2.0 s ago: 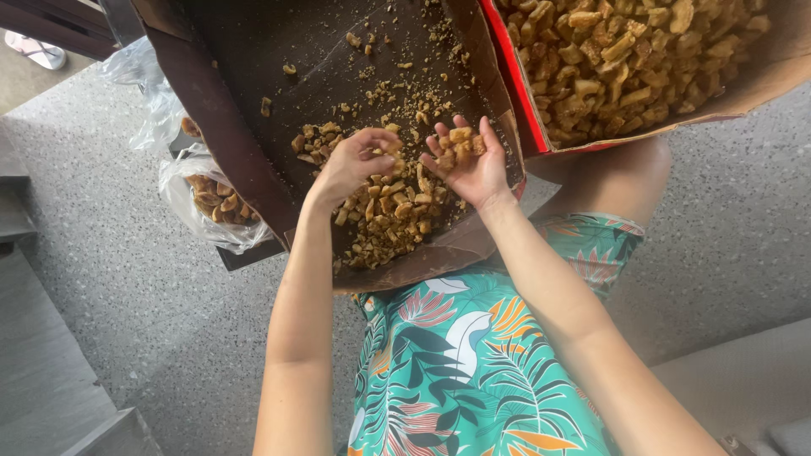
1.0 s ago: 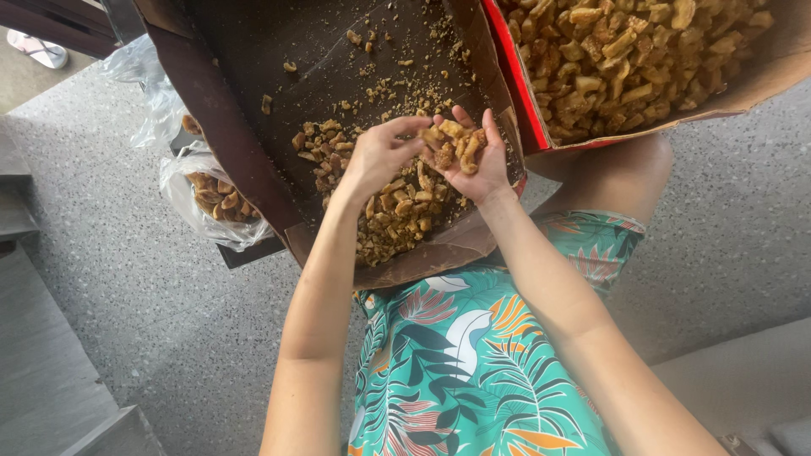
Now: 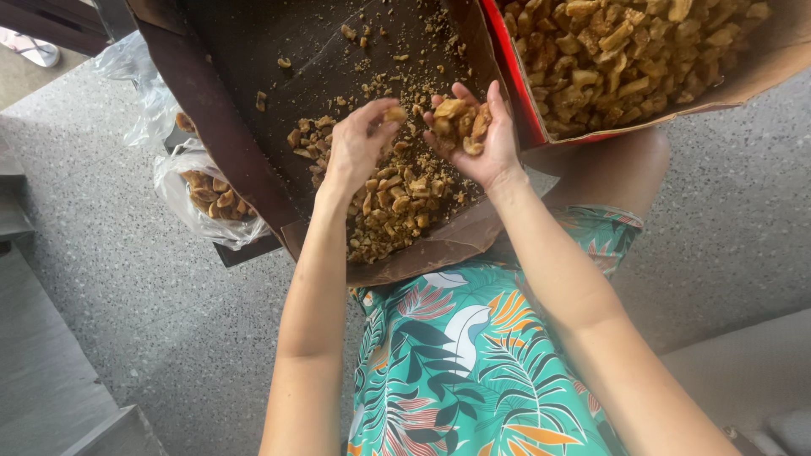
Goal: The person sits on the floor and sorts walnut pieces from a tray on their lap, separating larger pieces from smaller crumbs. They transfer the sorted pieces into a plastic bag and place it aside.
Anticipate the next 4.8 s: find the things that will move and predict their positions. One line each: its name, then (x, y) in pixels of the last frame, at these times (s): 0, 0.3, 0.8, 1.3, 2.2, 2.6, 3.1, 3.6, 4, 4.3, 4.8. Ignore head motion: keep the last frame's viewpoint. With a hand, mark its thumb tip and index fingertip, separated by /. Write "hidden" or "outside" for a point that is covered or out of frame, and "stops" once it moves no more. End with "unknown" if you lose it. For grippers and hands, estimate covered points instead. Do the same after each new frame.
handful of walnut pieces: (460, 125) (447, 137) (463, 132) (475, 122) (510, 104) (468, 136) outside hidden hidden hidden hidden
left hand: (394, 123)/(396, 100) (409, 134)/(406, 112) (415, 180)/(422, 166) (423, 199)/(432, 173) (440, 105)/(442, 101) (451, 116)/(451, 102) (471, 84)/(472, 40) (356, 153)/(354, 138) (409, 119)/(411, 102) (410, 110)/(408, 107) (381, 119)/(384, 117)
right hand: (498, 82)/(458, 87) (473, 96)/(448, 102) (494, 97)/(472, 97) (502, 83)/(475, 83) (550, 54)/(516, 48) (493, 92)/(463, 88) outside outside (467, 181)/(461, 164) (463, 183)/(458, 171) (461, 184)/(457, 175)

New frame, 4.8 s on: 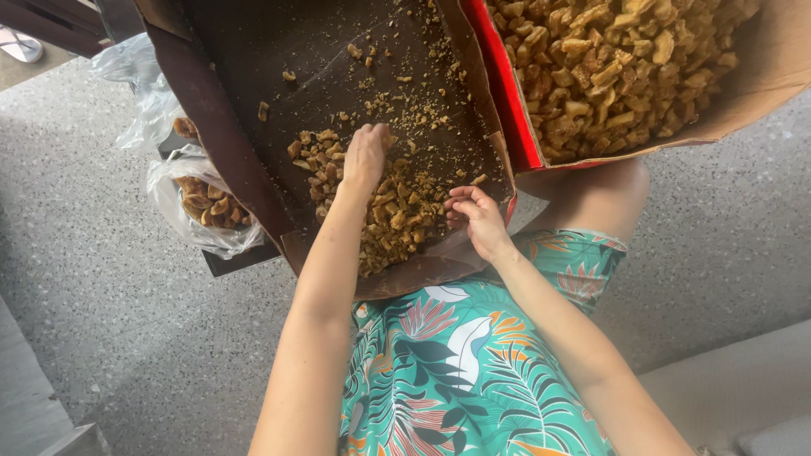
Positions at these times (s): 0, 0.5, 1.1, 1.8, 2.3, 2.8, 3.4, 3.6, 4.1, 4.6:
left hand: (382, 136)/(385, 134) (417, 175)/(420, 170) (389, 166)/(390, 156) (394, 189)/(405, 179) (392, 183)/(400, 172) (399, 215)/(419, 197) (394, 201)/(407, 186) (396, 203)/(415, 190) (435, 197)/(442, 183) (428, 192)/(427, 175)
right hand: (458, 204)/(454, 195) (465, 188)/(458, 188) (467, 181)/(456, 185) (478, 168)/(452, 171) (480, 166)/(462, 170) (478, 160)/(458, 166) (485, 165)/(463, 165) (484, 165)/(462, 165) (481, 166)/(453, 163) (472, 167)/(444, 162)

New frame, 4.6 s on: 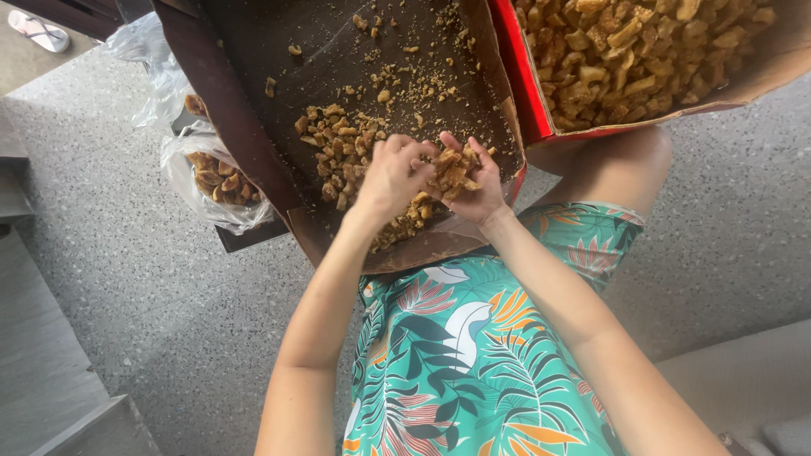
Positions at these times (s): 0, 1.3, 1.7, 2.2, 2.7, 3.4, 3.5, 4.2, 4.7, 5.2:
handful of walnut pieces: (452, 172) (460, 174) (458, 176) (490, 161) (510, 106) (436, 167) (444, 163) (495, 120) (449, 154) hidden
single walnut piece: hidden (363, 172) (205, 188) hidden hidden hidden hidden hidden hidden hidden
left hand: (427, 166)/(427, 149) (346, 183)/(354, 175) (213, 194)/(197, 186) (377, 152)/(382, 137) (392, 156)/(399, 138) (409, 162)/(416, 140) (397, 150)/(403, 132) (451, 168)/(456, 158) (436, 151)/(433, 121) (406, 201)/(408, 184)
right hand: (474, 140)/(444, 135) (473, 144)/(454, 146) (468, 147)/(451, 148) (503, 125)/(484, 133) (538, 62)/(514, 55) (452, 131)/(430, 136) (462, 124)/(443, 131) (529, 77)/(500, 73) (468, 112)/(446, 120) unknown

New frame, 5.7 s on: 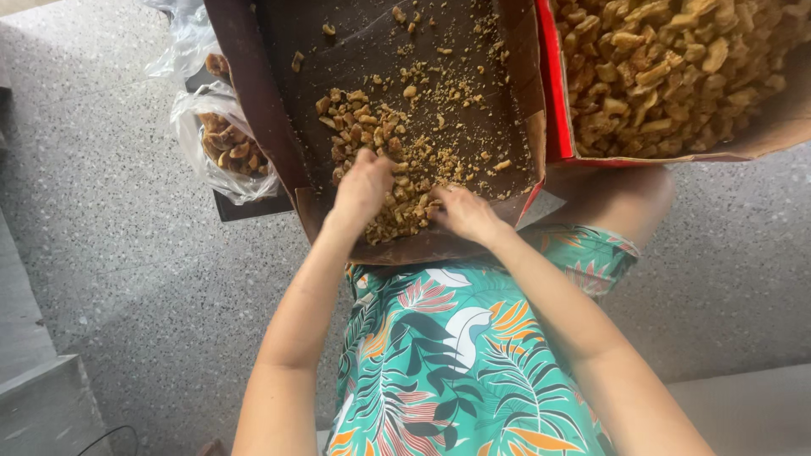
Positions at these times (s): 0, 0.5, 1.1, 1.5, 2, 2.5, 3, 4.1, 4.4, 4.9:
left hand: (383, 179)/(383, 167) (367, 163)/(374, 151) (398, 195)/(409, 187) (395, 185)/(405, 174) (414, 190)/(412, 186) (346, 144)/(343, 147) (170, 83)/(169, 79) (417, 198)/(417, 190) (426, 205)/(421, 205) (412, 184)/(410, 185)
right hand: (429, 213)/(430, 194) (457, 181)/(455, 176) (450, 203)/(435, 195) (453, 196)/(446, 194) (449, 188)/(443, 182) (446, 186)/(440, 180) (445, 187)/(440, 182) (448, 177)/(450, 175) (458, 170)/(456, 161) (446, 190)/(445, 185)

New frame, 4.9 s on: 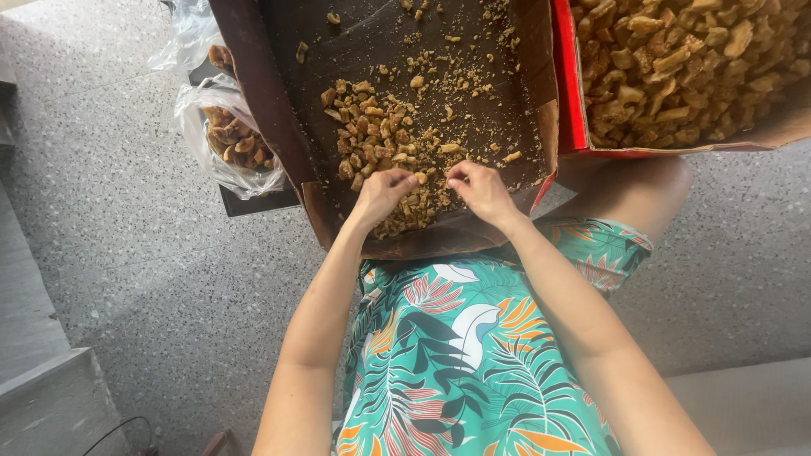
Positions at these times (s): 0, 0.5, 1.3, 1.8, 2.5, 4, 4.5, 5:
handful of walnut pieces: hidden hidden (454, 164) (432, 178) (449, 168) (482, 161) (495, 150) (483, 150)
left hand: (418, 177)/(416, 178) (394, 188)/(393, 174) (384, 190)/(381, 185) (384, 184)/(383, 169) (422, 193)/(420, 178) (421, 202)/(426, 195) (456, 206)/(450, 197) (454, 162)/(456, 144)
right hand: (452, 183)/(452, 177) (450, 156)/(452, 149) (474, 136)/(454, 138) (438, 150)/(419, 157) (467, 135)/(443, 142) (498, 135)/(487, 136) (515, 127)/(502, 123) (513, 122)/(484, 116)

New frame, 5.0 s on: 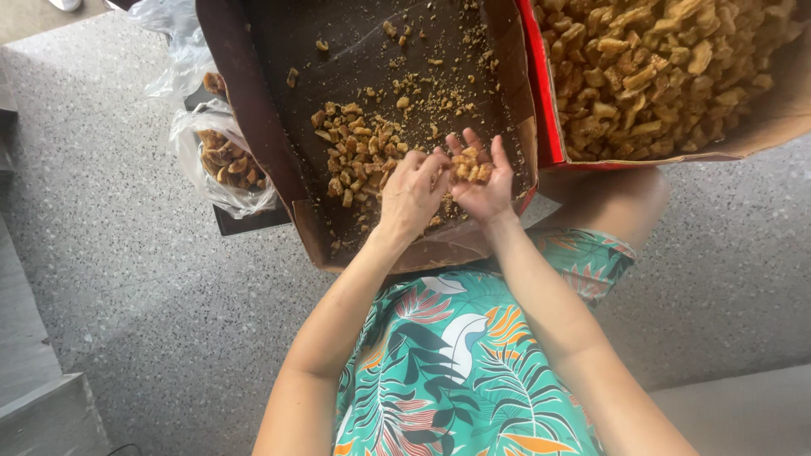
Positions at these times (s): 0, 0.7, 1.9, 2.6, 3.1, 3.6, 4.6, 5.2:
handful of walnut pieces: hidden hidden hidden (467, 178) (436, 171) (460, 173) (458, 175) (480, 172)
left hand: (442, 178)/(444, 161) (341, 185)/(342, 174) (404, 167)/(401, 156) (404, 182)/(406, 176) (417, 174)/(418, 164) (399, 167)/(391, 153) (407, 165)/(408, 158) (407, 175)/(410, 171)
right hand: (498, 139)/(470, 134) outside (460, 158)/(454, 156) (473, 148)/(465, 154) (466, 143)/(446, 147) (467, 142)/(455, 148) (467, 146)/(452, 150) (490, 145)/(478, 152)

